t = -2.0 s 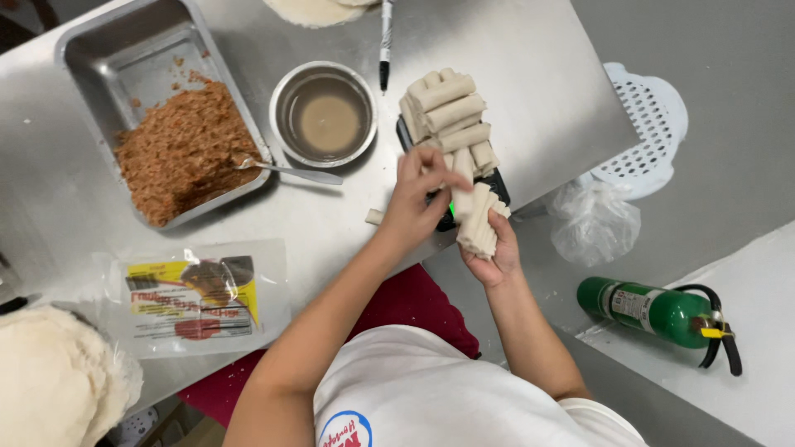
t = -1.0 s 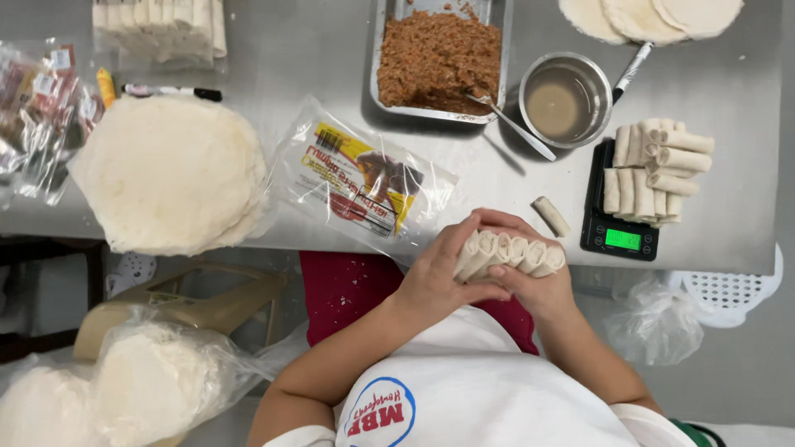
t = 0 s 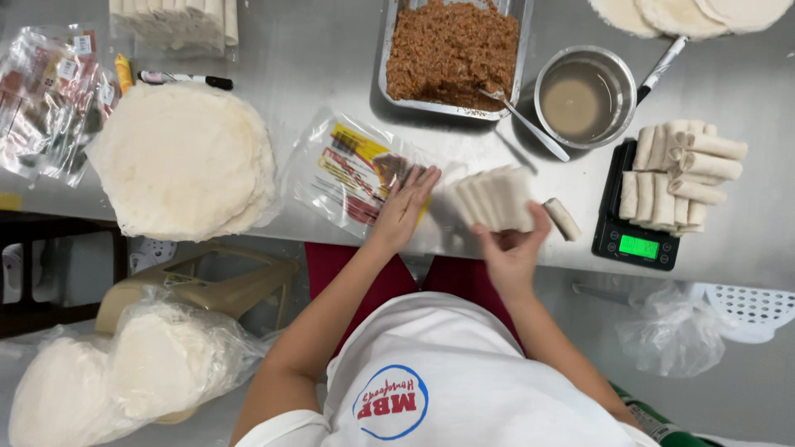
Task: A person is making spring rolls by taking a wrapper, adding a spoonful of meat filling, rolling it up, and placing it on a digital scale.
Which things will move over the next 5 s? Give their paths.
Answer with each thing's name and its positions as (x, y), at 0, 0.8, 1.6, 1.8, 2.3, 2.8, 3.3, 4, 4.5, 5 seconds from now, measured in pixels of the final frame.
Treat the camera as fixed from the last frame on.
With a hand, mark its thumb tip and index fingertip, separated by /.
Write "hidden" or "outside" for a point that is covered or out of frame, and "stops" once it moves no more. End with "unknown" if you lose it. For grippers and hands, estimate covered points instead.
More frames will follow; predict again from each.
printed clear plastic bag: (360, 174) (404, 201) (398, 202) (394, 198) (376, 198) (362, 184) stops
large bunch of spring rolls: (494, 201) (379, 195) (354, 195) (351, 192) (341, 183) (329, 172) stops
small bunch of spring rolls: hidden hidden hidden hidden hidden hidden (697, 228) (643, 219) (682, 258) (647, 277)
left hand: (424, 197)/(442, 176) (501, 300)/(518, 279) (328, 134)/(329, 117) (374, 197)/(374, 167) (383, 167)/(373, 130) (726, 171)/(732, 168) (685, 200)/(722, 190) (623, 228)/(644, 193) (676, 244)/(685, 233) (709, 193)/(727, 184)
right hand: (477, 234)/(531, 207) (407, 239)/(425, 192) (357, 233)/(368, 175) (365, 231)/(370, 168) (694, 215)/(704, 191) (680, 212)/(690, 204) (689, 235)/(708, 229) (648, 229)/(646, 202) (679, 248)/(669, 223) (658, 270)/(649, 249)

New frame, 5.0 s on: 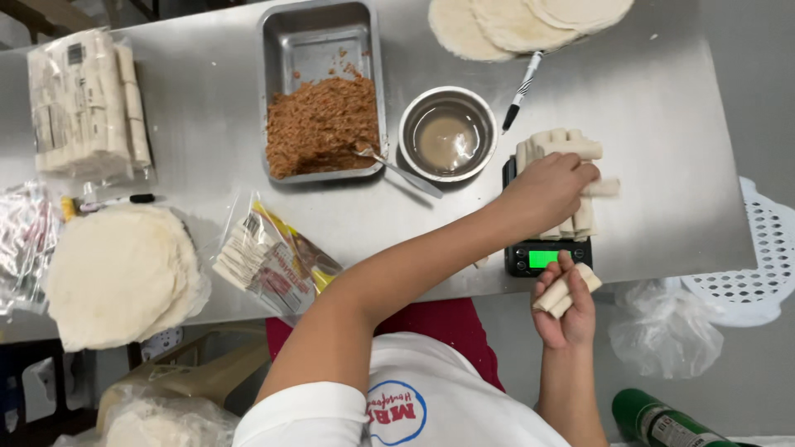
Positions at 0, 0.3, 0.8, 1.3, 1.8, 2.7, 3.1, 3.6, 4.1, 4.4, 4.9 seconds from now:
printed clear plastic bag: (276, 258) (276, 258) (276, 258) (276, 258) (275, 245) (288, 273) (291, 267) (300, 265) (289, 262) (295, 263) (297, 270)
small bunch of spring rolls: (566, 291) (476, 296) (388, 327) (395, 308) (356, 288) (297, 256) (296, 246) (296, 236) (268, 231) (261, 226) (261, 226)
left hand: (579, 201)/(591, 190) (461, 290)/(456, 294) (385, 335)/(388, 302) (361, 309)/(353, 279) (381, 286)/(372, 278) (264, 273)/(244, 251) (303, 265)/(300, 245) (356, 261)/(358, 261) (222, 244)/(226, 224) (255, 241)/(251, 216) (308, 241)/(302, 215)
right hand: (575, 281)/(562, 261) (491, 289)/(470, 276) (365, 331)/(374, 331) (402, 346)/(415, 301) (352, 302)/(356, 271) (306, 273)/(310, 245) (310, 316)/(315, 263) (330, 286)/(334, 277) (302, 277)/(303, 245) (291, 267)/(284, 243) (531, 244)/(522, 220)

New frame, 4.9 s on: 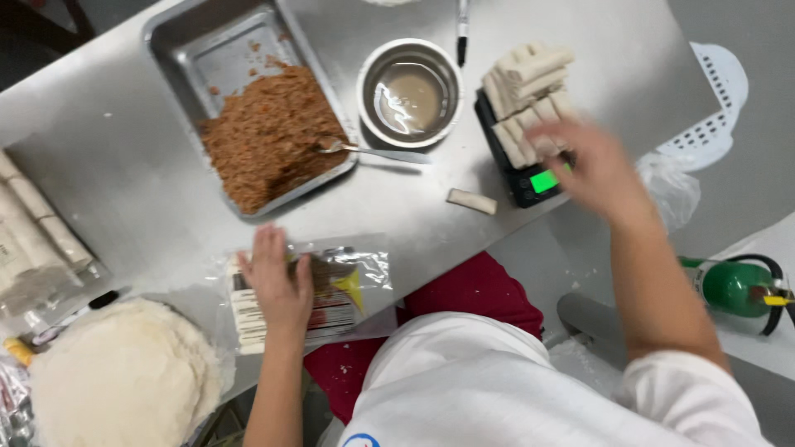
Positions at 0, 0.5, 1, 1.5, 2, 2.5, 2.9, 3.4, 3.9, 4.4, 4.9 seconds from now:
small bunch of spring rolls: hidden (621, 55) (568, 145) (612, 146) (594, 172) (629, 184) (640, 190) (637, 194) (558, 249) (512, 284) (445, 266)
left hand: (311, 258)/(291, 235) (532, 102)/(530, 79) (558, 157)/(563, 122) (585, 181)/(560, 173) (525, 83)/(551, 39) (542, 110)/(544, 101) (597, 141)/(610, 129) (635, 183)/(647, 177) (542, 254)/(544, 225) (515, 293)/(509, 266) (434, 260)/(427, 244)
right hand: (539, 167)/(521, 148) (616, 69)/(621, 47) (580, 150)/(565, 125) (623, 141)/(613, 122) (598, 151)/(589, 136) (633, 162)/(625, 150) (665, 173)/(663, 168) (645, 190)/(631, 183) (550, 246)/(534, 224) (493, 291)/(487, 282) (459, 290)/(451, 247)

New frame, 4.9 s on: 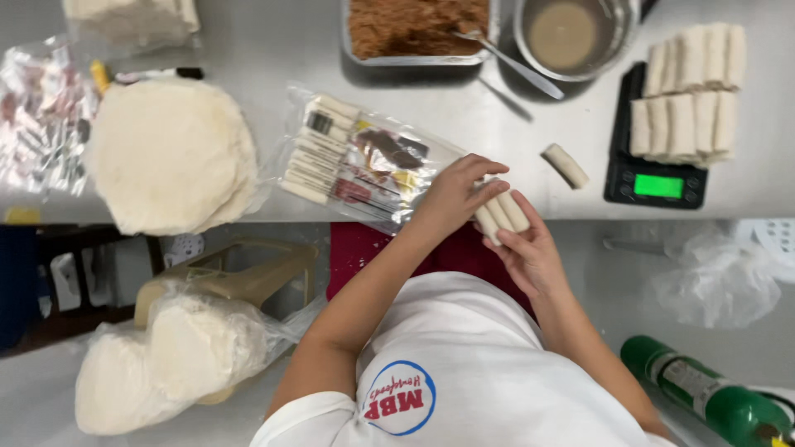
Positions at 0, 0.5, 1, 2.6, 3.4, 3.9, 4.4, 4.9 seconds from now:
printed clear plastic bag: (363, 161) (354, 157) (346, 162) outside stops
small bunch of spring rolls: (501, 214) (483, 187) (385, 162) hidden hidden hidden hidden hidden
single spring roll: (565, 165) (565, 165) (565, 165) (565, 165) (694, 101) (702, 98) stops
thin wrapper for a spring roll: hidden hidden hidden hidden (202, 153) (402, 159) (402, 165) (408, 142)
metal fork: (512, 65) (512, 65) (512, 65) (512, 65) (512, 65) (512, 65) (476, 59) (401, 47)
left hand: (502, 192)/(503, 175) (409, 181)/(427, 163) (455, 215)/(463, 191) (222, 176)/(187, 154) (136, 156)/(161, 141) (344, 218)/(343, 205) (350, 161)/(358, 158) (397, 138)/(402, 121)
right hand: (502, 241)/(515, 200) (478, 225)/(506, 180) (404, 220)/(397, 190) (304, 145)/(277, 119) (690, 125)/(682, 103) (596, 122)/(594, 97) (509, 90)/(498, 74) (455, 74)/(423, 56)

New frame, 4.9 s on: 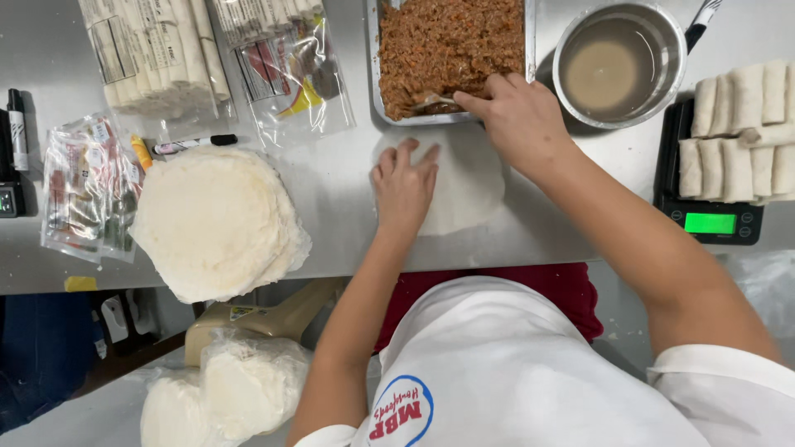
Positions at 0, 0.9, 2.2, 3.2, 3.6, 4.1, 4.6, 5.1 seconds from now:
thin wrapper for a spring roll: (450, 184) (434, 188) (440, 196) (429, 189) (432, 188) (448, 233) (451, 228) (445, 219)
metal fork: (445, 99) (468, 218) (551, 119) stops
left hand: (439, 182)/(444, 165) (426, 248)/(431, 242) (402, 235)/(398, 231) (435, 225)/(438, 193) (431, 225)/(441, 212) (458, 270)/(459, 258) (464, 260)/(457, 246) (447, 241)/(440, 236)
right hand: (501, 122)/(466, 104) (513, 232)/(495, 223) (434, 232)/(431, 226) (451, 227)/(444, 194) (671, 139)/(618, 110) (482, 273)/(459, 218) (473, 270)/(468, 235) (458, 241)/(458, 232)

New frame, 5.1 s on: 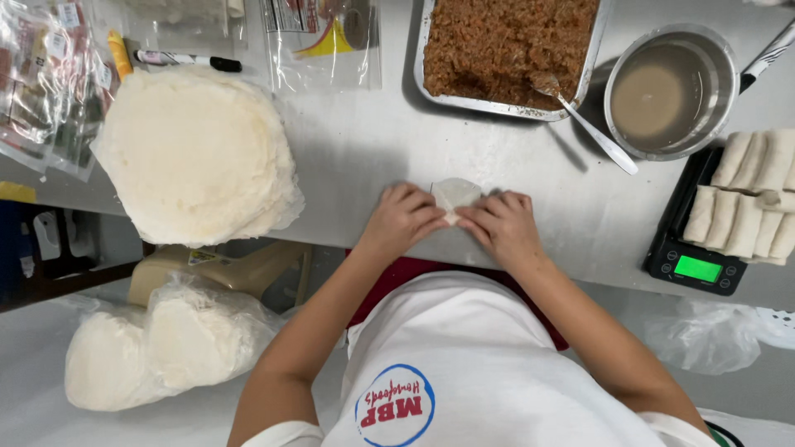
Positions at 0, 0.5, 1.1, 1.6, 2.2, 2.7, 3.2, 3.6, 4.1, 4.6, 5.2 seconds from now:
thin wrapper for a spring roll: (453, 205) (461, 194) (464, 242) (787, 219) outside outside outside outside outside outside hidden
small stack of round wrappers: hidden hidden hidden hidden (199, 155) (459, 186) (455, 184) (454, 190) (446, 200) (465, 215) (517, 207)
thin round wrapper: hidden hidden hidden hidden hidden hidden hidden hidden (490, 201) (461, 180) (324, 197)
left hand: (450, 228)/(443, 222) (449, 205)/(446, 196) (449, 241)/(452, 224) (257, 186)/(237, 174) (244, 188)/(236, 188) (476, 254)/(479, 238) (492, 255)/(486, 240) (476, 235)/(474, 220) (479, 228)/(484, 206) (453, 204)/(454, 191) (289, 193)/(290, 202)
right hand: (460, 230)/(461, 221) (478, 210)/(476, 198) (487, 258)/(479, 244) outside (500, 270)/(484, 259) (491, 258)/(496, 229) (487, 256)/(493, 230) (483, 246)/(505, 208) (495, 227)/(512, 202) (518, 226)/(514, 198) (560, 191)/(570, 180)

